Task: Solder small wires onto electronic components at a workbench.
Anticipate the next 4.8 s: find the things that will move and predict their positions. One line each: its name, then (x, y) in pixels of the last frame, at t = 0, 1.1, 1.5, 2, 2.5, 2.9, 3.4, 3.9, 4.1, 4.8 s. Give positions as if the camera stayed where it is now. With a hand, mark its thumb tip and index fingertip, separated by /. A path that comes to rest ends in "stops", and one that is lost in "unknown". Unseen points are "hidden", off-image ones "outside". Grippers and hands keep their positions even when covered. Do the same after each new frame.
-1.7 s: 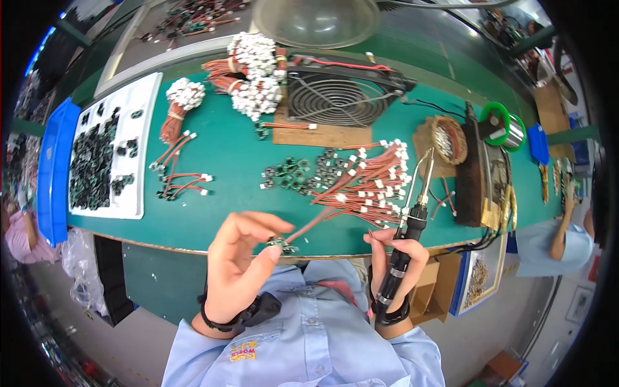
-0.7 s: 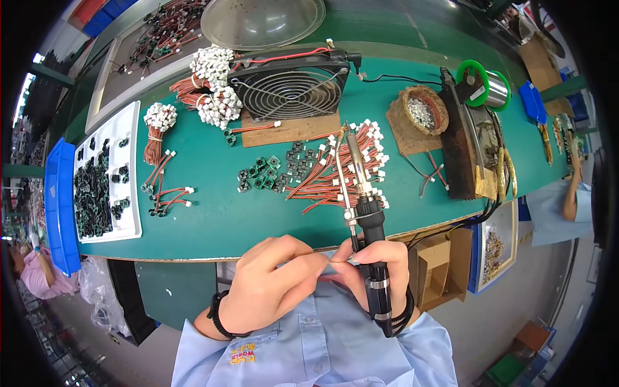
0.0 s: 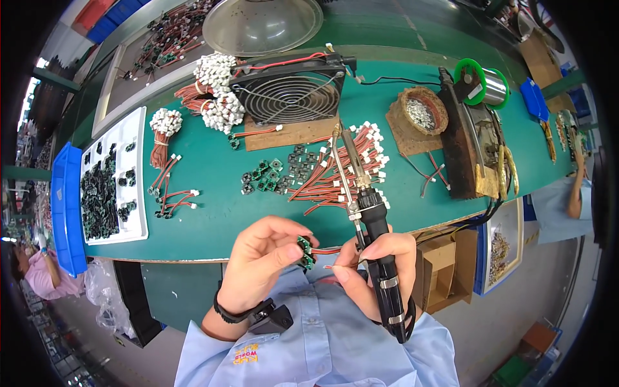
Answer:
black soldering iron with solder feed tube: (375, 223) (351, 228) (351, 226) (349, 225) (348, 225) (365, 219) (395, 245) (353, 279) stops
small green circuit board with a red lead attached: (306, 253) (306, 253) (308, 253) (309, 255) (305, 259) (304, 259) (278, 221) stops
red and black wire with white plug: (331, 267) (314, 272) (317, 270) (318, 270) (323, 271) (334, 265) (313, 208) (310, 202) stops
left hand: (300, 250)/(301, 227) (290, 244)/(309, 235) (293, 247)/(309, 233) (294, 249)/(308, 235) (295, 263)/(303, 237) (299, 263)/(302, 246) (279, 224)/(270, 221) (276, 222)/(265, 220) (277, 222)/(265, 220) (280, 225)/(266, 223)
right hand: (336, 269)/(368, 247) (317, 274)/(336, 262) (320, 271)/(343, 259) (319, 271)/(345, 258) (323, 272)/(342, 256) (327, 274)/(348, 250) (369, 301)/(400, 259) (349, 307)/(355, 287) stops

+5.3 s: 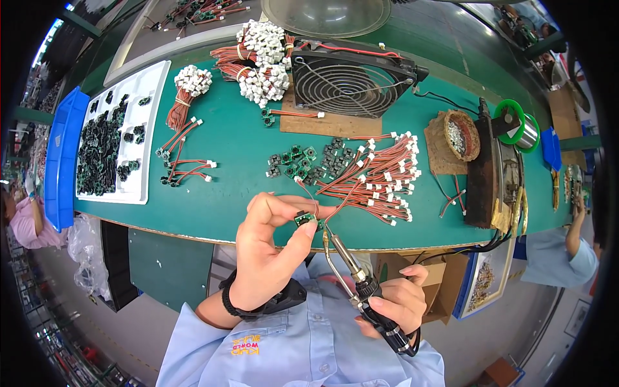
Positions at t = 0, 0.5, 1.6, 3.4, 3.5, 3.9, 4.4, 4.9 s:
black soldering iron with solder feed tube: (368, 289) (369, 292) (440, 222) (426, 210) (426, 210) stops
small green circuit board with a red lead attached: (309, 221) (311, 223) (284, 237) hidden hidden hidden hidden hidden
red and black wire with white plug: (345, 201) (352, 203) (330, 230) hidden hidden hidden hidden hidden
heap of small green circuit boards: (309, 163) (309, 163) (309, 163) (325, 166) (324, 167) (297, 199) (287, 204) (287, 204)
left hand: (310, 225)/(295, 218) (314, 226)/(298, 218) (284, 246)/(274, 229) (310, 179)/(340, 148) (307, 181)/(337, 150) (290, 198)/(315, 167) (306, 152)/(309, 137) (271, 217)/(265, 204)
right hand: (352, 316)/(369, 299) (356, 315)/(366, 305) (411, 233)/(425, 223) (392, 217)/(420, 216) stops

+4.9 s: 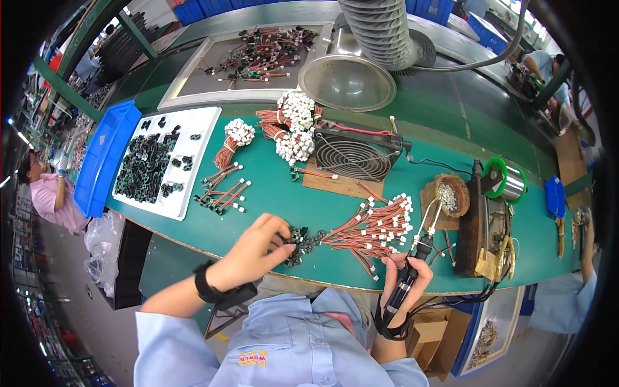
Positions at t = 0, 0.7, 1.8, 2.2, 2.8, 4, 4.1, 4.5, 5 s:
black soldering iron with solder feed tube: (419, 255) (366, 271) (366, 271) (362, 265) (356, 263) stops
left hand: (286, 249)/(283, 238) (300, 295)/(307, 283) (310, 304)/(314, 291) (308, 282)/(319, 276) (305, 283)/(325, 276) stops
right hand: (388, 263)/(409, 261) (329, 299)/(357, 282) (328, 301)/(354, 285) (327, 296)/(355, 279) (320, 296)/(346, 280) (321, 296)/(346, 284) (321, 296)/(346, 284) (322, 295)/(346, 280) (324, 292)/(346, 276)

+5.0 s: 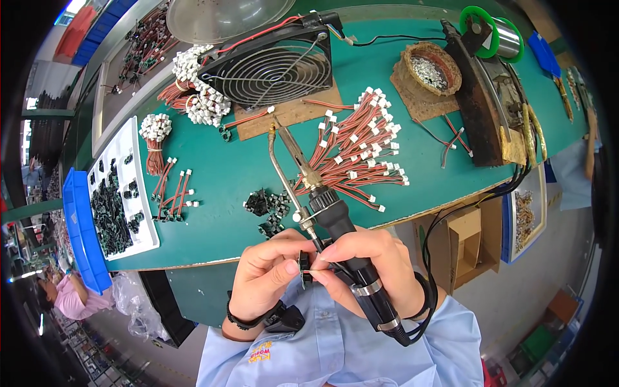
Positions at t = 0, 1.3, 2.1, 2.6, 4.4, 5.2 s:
black soldering iron with solder feed tube: (334, 219) (337, 215) (337, 217) (333, 217) hidden (351, 208)
red and black wire with white plug: (314, 271) (317, 271) (317, 271) (317, 271) hidden (337, 261)

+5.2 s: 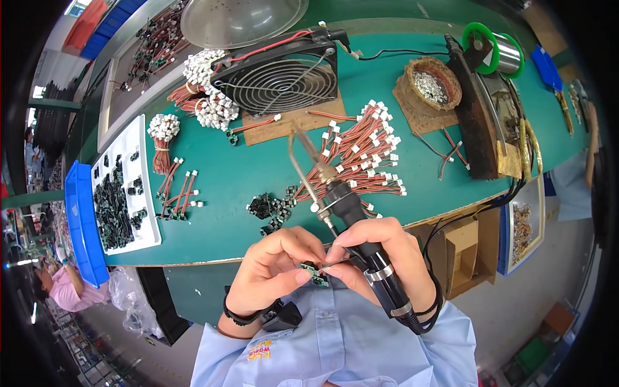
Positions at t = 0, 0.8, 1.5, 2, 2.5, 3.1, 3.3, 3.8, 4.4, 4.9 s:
black soldering iron with solder feed tube: (350, 213) (406, 229) (359, 271) (365, 273) (366, 274) (364, 277) (362, 278) (361, 280) (365, 284) (460, 174)
small green circuit board: (314, 274) (276, 235) (283, 223) (289, 222) (288, 223) (286, 226) (283, 226) (280, 228) (284, 230) (289, 266)
red and black wire with white plug: (335, 263) (308, 209) (306, 199) (310, 199) (310, 199) (309, 201) (307, 202) (307, 203) (310, 202) (335, 257)
left hand: (306, 277)/(311, 262) (272, 237)/(267, 229) (282, 225)/(276, 219) (287, 226)/(280, 220) (288, 228)/(280, 221) (288, 230)/(280, 223) (287, 231)/(278, 224) (284, 232)/(272, 226) (284, 233)/(273, 225) (280, 259)/(284, 245)
right hand: (327, 271)/(345, 238) (371, 301)/(407, 233) (355, 300)/(358, 279) (359, 298)/(363, 278) (360, 299)/(364, 278) (357, 308)/(366, 280) (356, 310)/(366, 281) (353, 315)/(367, 286) (364, 321)/(377, 286) (443, 172)/(460, 148)

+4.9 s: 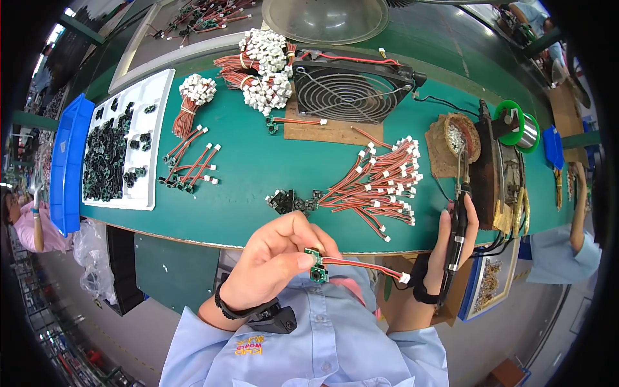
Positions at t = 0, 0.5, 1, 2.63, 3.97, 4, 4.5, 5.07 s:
black soldering iron with solder feed tube: (459, 218) (467, 245) (391, 304) (386, 296) (505, 256) (504, 256) (506, 266) (452, 217)
small green circuit board: (316, 266) (321, 272) (324, 249) (327, 245) (318, 258) stops
red and black wire with white plug: (364, 265) (366, 273) (358, 230) (360, 225) (358, 249) (358, 249) (358, 247) (362, 245)
left hand: (312, 258)/(313, 245) (316, 266)/(317, 254) (321, 251)/(319, 238) (325, 251)/(320, 240) (313, 256)/(308, 241) (314, 256)/(309, 241) (311, 257)/(306, 242) (304, 253)/(310, 239)
right hand: (446, 213)/(465, 196) (450, 257)/(476, 231) (378, 341)/(404, 306) (374, 335)/(397, 296) (507, 241)/(512, 244) (507, 240)/(511, 244) (507, 244)/(513, 249) (426, 222)/(438, 214)

